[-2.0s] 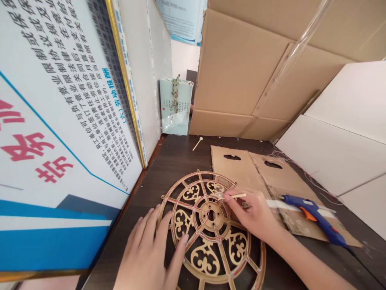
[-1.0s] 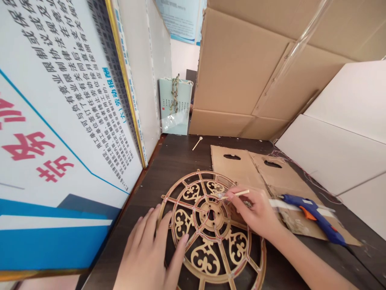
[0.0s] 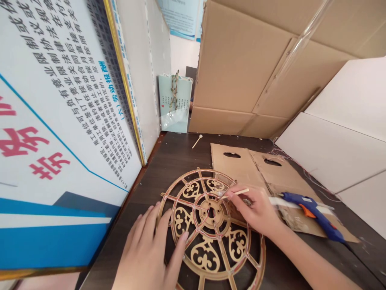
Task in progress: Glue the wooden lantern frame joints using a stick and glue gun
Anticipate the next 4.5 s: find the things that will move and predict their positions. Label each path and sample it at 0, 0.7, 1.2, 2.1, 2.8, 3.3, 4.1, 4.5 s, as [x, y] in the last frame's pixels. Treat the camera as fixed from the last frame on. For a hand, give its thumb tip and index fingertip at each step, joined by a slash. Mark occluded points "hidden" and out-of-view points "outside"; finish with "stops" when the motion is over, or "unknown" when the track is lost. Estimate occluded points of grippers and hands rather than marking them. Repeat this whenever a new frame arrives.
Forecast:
thin wooden stick: [236, 193] [241, 185] [243, 191] [243, 194] stops
left hand: [179, 236]/[173, 211] [212, 195]/[216, 204] [218, 198]/[223, 203] [216, 197]/[224, 203] stops
right hand: [229, 193]/[225, 200] [234, 184]/[231, 192] [237, 194]/[233, 196] [239, 199]/[232, 201] stops

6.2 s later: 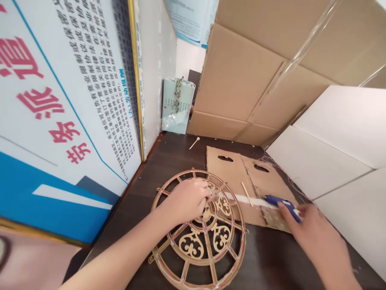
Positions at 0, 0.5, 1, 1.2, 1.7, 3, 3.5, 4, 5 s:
blue hot glue gun: [283, 204] [285, 206] [269, 206] [263, 206] [251, 207] [253, 208] [252, 210] stops
left hand: [201, 197]/[208, 205] [199, 195]/[207, 204] [198, 196]/[212, 204] [201, 199]/[214, 208] stops

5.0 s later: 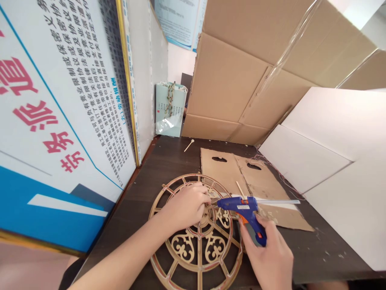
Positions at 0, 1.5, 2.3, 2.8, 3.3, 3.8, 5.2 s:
thin wooden stick: [241, 190] [241, 190] [241, 190] [241, 190] [236, 187] [227, 170] [220, 168]
blue hot glue gun: [244, 208] [275, 193] [274, 199] [280, 190] [289, 200] stops
right hand: [246, 223]/[254, 222] [278, 206]/[291, 210] [280, 204]/[289, 209] [268, 185]/[277, 192] [239, 187]/[242, 192] [234, 178]/[235, 181] [232, 173]/[232, 176]

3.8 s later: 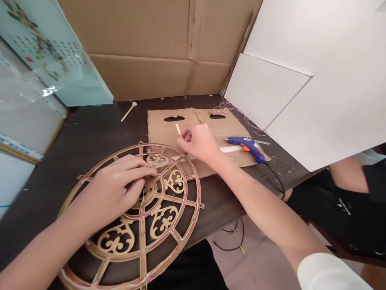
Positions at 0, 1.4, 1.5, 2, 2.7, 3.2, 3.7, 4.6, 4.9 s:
thin wooden stick: [180, 133] [163, 132] [162, 132] [167, 130] [167, 132] [166, 132] [170, 133] stops
right hand: [183, 140]/[184, 143] [170, 136]/[170, 139] [170, 136]/[169, 139] [173, 137]/[173, 140] [173, 139]/[172, 141] [172, 140]/[172, 143] [173, 140]/[174, 142] [172, 141]/[171, 141] [170, 142]/[170, 142]

